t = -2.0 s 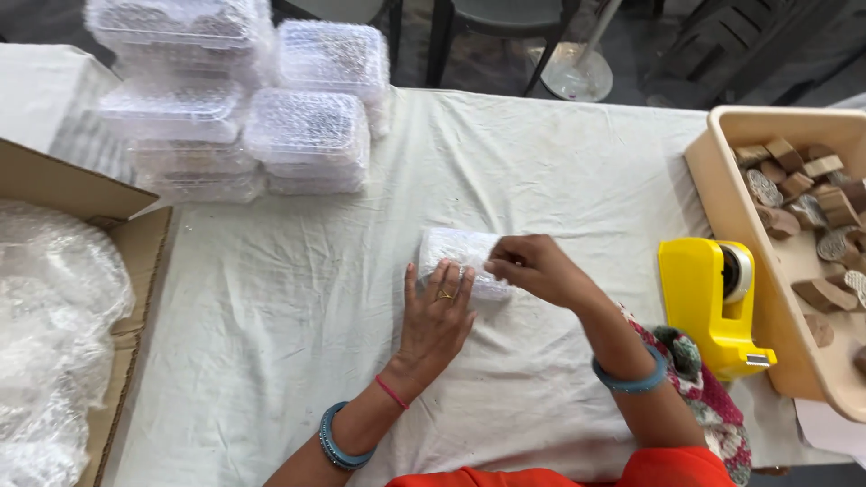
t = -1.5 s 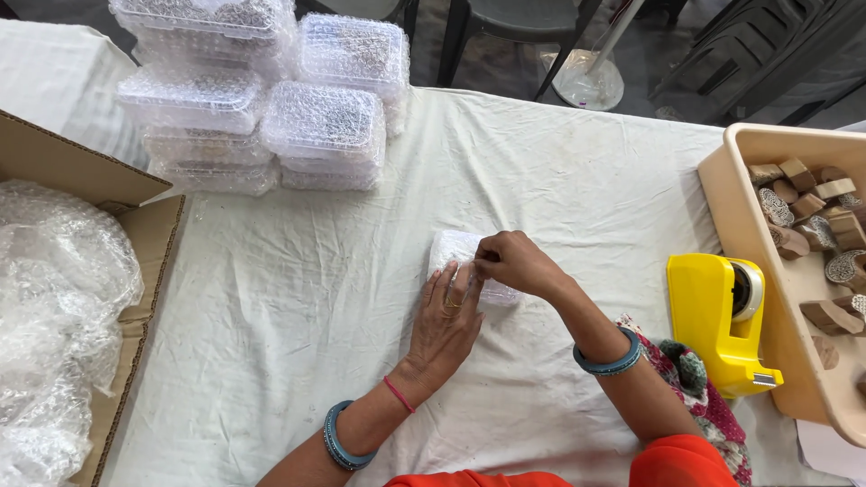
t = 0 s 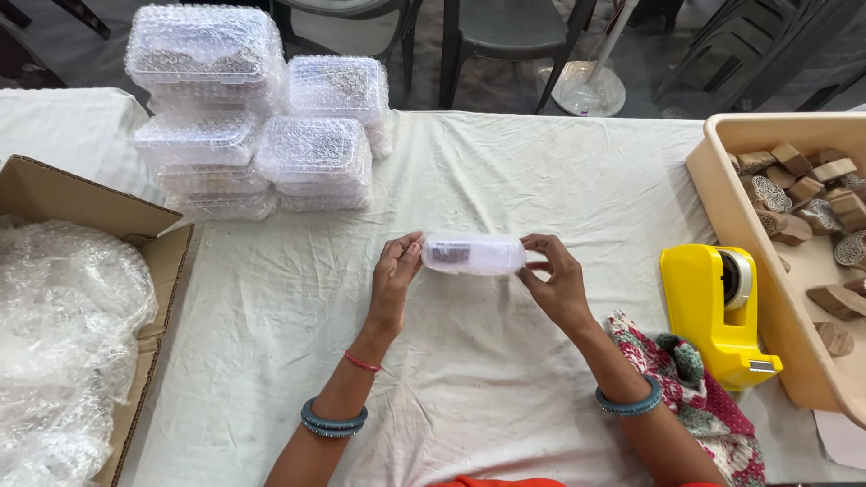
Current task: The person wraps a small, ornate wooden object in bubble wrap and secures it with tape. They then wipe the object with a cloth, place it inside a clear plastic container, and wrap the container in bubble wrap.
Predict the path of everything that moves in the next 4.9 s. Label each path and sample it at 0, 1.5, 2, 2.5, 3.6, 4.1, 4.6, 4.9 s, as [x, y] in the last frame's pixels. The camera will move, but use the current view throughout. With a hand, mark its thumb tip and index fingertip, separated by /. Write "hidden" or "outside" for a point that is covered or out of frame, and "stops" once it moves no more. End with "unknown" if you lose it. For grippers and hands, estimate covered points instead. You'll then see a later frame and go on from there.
bubble-wrapped plastic container: [472, 253] [476, 272] [467, 273] [471, 278] [418, 261] [297, 116] [209, 107] [213, 112]
left hand: [413, 246]/[421, 234] [386, 254]/[405, 237] [442, 271]/[435, 254] [451, 274]/[442, 256] [370, 251]/[383, 241] [261, 148]/[162, 128] [277, 140]/[146, 131] [277, 145]/[147, 132]
right hand: [516, 265]/[523, 246] [490, 311]/[513, 234] [509, 271]/[522, 238] [511, 277]/[516, 264] [447, 308]/[435, 223] [331, 166]/[346, 86] [230, 132]/[251, 64] [244, 139]/[247, 90]

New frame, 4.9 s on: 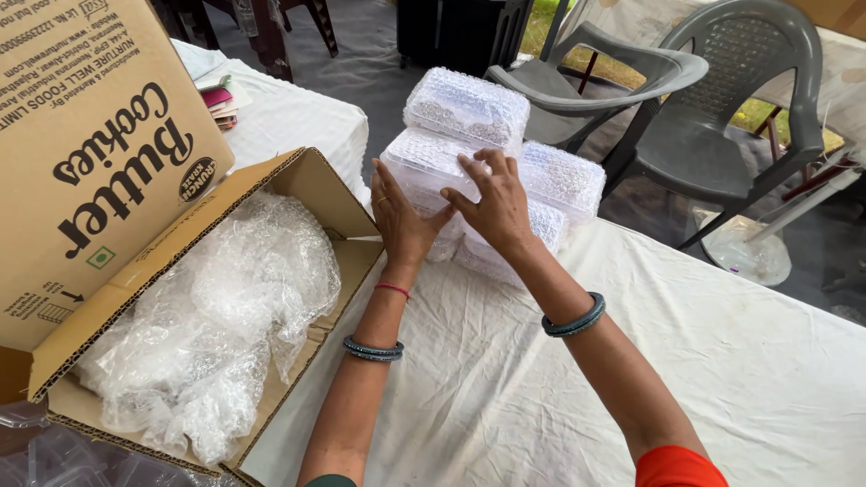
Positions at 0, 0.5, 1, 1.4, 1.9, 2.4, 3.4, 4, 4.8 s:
carved wooden printing block: outside outside outside outside outside outside [632, 456] [626, 453] [604, 456]
red and green patterned cloth: outside outside outside outside outside outside outside outside [689, 486]
left hand: [459, 206]/[373, 162] [455, 220]/[376, 172] [536, 397]/[535, 348] [582, 436]/[590, 389] [593, 449]/[599, 406] [591, 448]/[599, 406] [619, 478]/[624, 438] [611, 471]/[619, 434] [608, 477]/[602, 439]
right hand: [443, 194]/[463, 158] [483, 231]/[500, 187] [655, 464]/[656, 445] outside outside outside outside outside [646, 480]/[642, 457]

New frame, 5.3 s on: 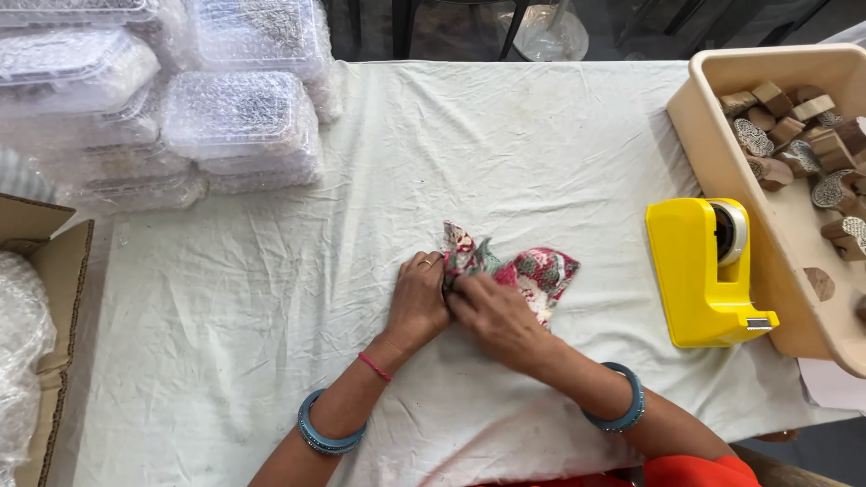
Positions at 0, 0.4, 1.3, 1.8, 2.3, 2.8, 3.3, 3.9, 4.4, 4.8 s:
carved wooden printing block: [451, 291] [478, 285] [478, 292] [467, 267] [480, 279] [478, 286] [469, 271] [486, 276] [473, 275] [455, 271]
red and green patterned cloth: [518, 275] [527, 288] [524, 288] [525, 289] [523, 295] [520, 299] [518, 292] [523, 295] [509, 298] [512, 299]
left hand: [463, 296]/[454, 275] [474, 303]/[475, 266] [474, 287]/[491, 280] [472, 286]/[468, 246] [471, 286]/[469, 257] [471, 283]/[480, 268] [464, 278]/[455, 248] [487, 302]/[473, 244] [483, 294]/[473, 260] [472, 283]/[461, 256]
right hand: [470, 308]/[455, 291] [526, 271]/[520, 260] [518, 285]/[512, 265] [542, 277]/[538, 268] [497, 293]/[496, 275] [501, 285]/[490, 277] [495, 291]/[501, 266] [508, 285]/[513, 277] [532, 279]/[518, 257] [511, 302]/[495, 287]

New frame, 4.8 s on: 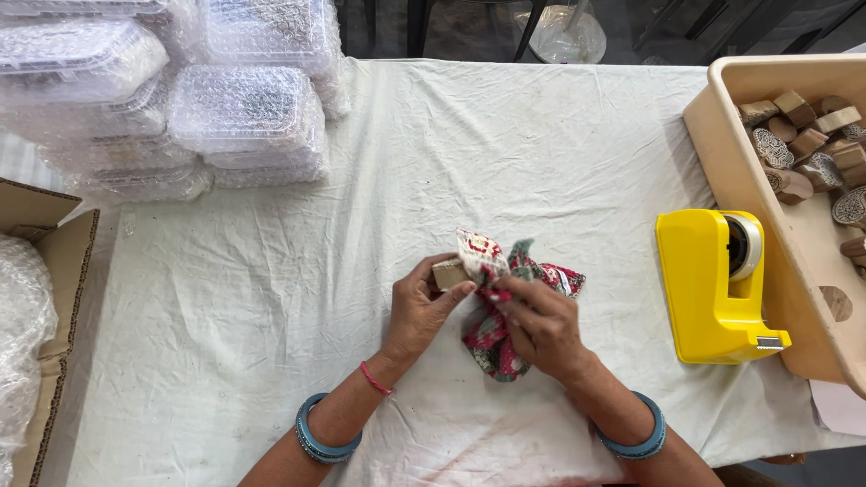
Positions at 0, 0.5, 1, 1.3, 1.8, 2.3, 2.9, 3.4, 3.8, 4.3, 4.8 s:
carved wooden printing block: [455, 275] [464, 272] [465, 306] [470, 314] [470, 303] [464, 285] [470, 296] [468, 285] [484, 292] [476, 281] [476, 309]
red and green patterned cloth: [511, 304] [511, 327] [515, 322] [513, 318] [511, 324] [517, 316] [516, 312] [506, 320] [521, 311] [508, 321] [506, 318]
left hand: [472, 287]/[461, 259] [465, 286]/[451, 246] [448, 272]/[461, 244] [464, 284]/[491, 277] [468, 286]/[486, 283] [457, 275]/[474, 262] [467, 286]/[482, 271] [458, 278]/[472, 259] [483, 311]/[468, 253] [463, 295]/[448, 242] [477, 304]/[458, 243]
right hand: [511, 306]/[495, 291] [504, 301]/[501, 275] [487, 333]/[485, 315] [485, 309]/[490, 295] [508, 287]/[512, 276] [527, 288]/[529, 278] [485, 308]/[493, 281] [481, 312]/[498, 272] [519, 288]/[527, 255] [501, 300]/[511, 286] [486, 316]/[484, 276]

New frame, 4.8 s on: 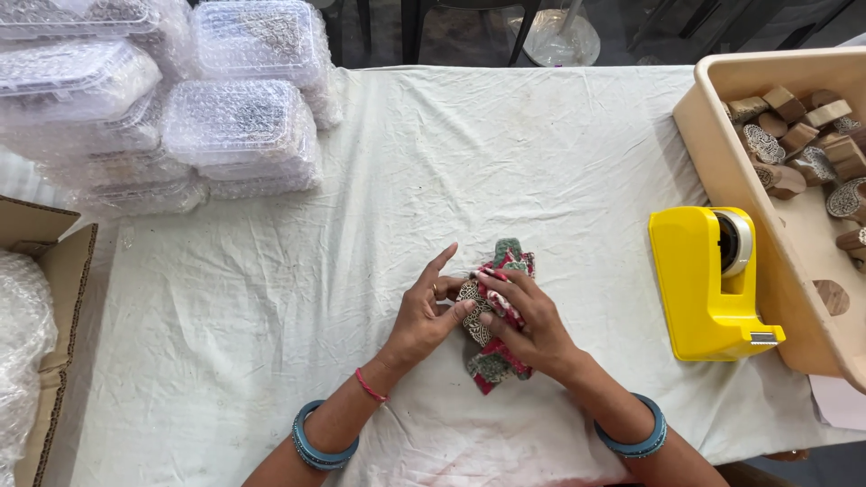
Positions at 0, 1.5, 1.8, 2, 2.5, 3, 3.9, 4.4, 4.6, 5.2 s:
carved wooden printing block: [475, 310] [472, 299] [480, 296] [482, 297] [488, 306] [483, 311] [484, 291] [480, 295] [480, 295] [473, 284]
red and green patterned cloth: [503, 318] [528, 310] [521, 317] [519, 319] [518, 323] [520, 322] [518, 323] [524, 322] [517, 314] [538, 319]
left hand: [475, 304]/[457, 245] [479, 312]/[476, 271] [483, 319]/[487, 277] [485, 320]/[491, 278] [488, 326]/[498, 285] [487, 315]/[494, 278] [480, 310]/[478, 270] [483, 316]/[481, 272] [483, 318]/[481, 274] [474, 305]/[467, 267]
right hand: [485, 316]/[481, 276] [527, 283]/[528, 268] [518, 298]/[516, 278] [513, 306]/[513, 276] [508, 298]/[510, 294] [513, 297]/[506, 287] [498, 309]/[504, 266] [514, 301]/[530, 292] [523, 281]/[510, 260] [549, 283]/[559, 247]

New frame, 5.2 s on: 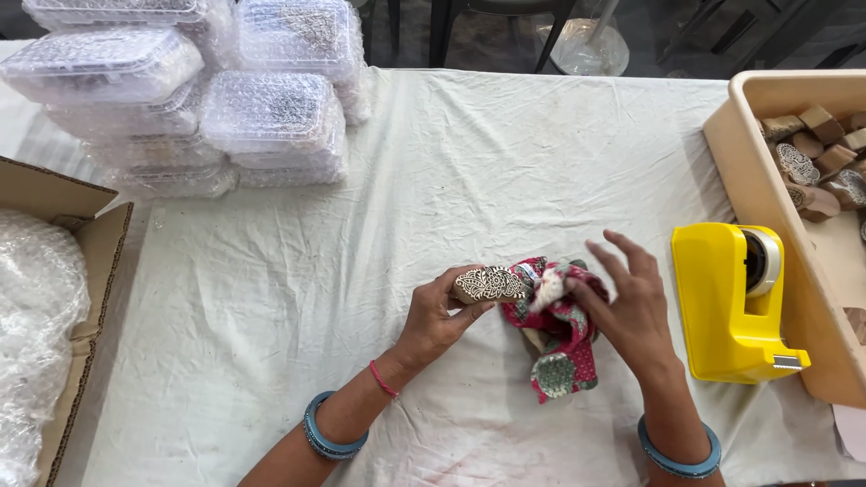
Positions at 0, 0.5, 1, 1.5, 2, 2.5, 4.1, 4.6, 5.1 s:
carved wooden printing block: [490, 284] [495, 295] [504, 289] [506, 289] [611, 235] [629, 243] hidden [611, 225] [611, 225]
red and green patterned cloth: [555, 322] [547, 327] [547, 327] [547, 327] [550, 320] [553, 320] hidden [528, 284] [509, 313]
left hand: [490, 305]/[485, 267] [499, 316]/[496, 274] [500, 314]/[491, 265] [514, 335]/[505, 306] [509, 332]/[516, 316] [508, 326]/[513, 311] outside outside [9, 419]/[25, 391]
right hand: [567, 287]/[579, 250] [507, 321]/[509, 271] [511, 316]/[520, 270] [513, 314]/[524, 270] [605, 256]/[630, 233] [623, 259]/[655, 244] unknown

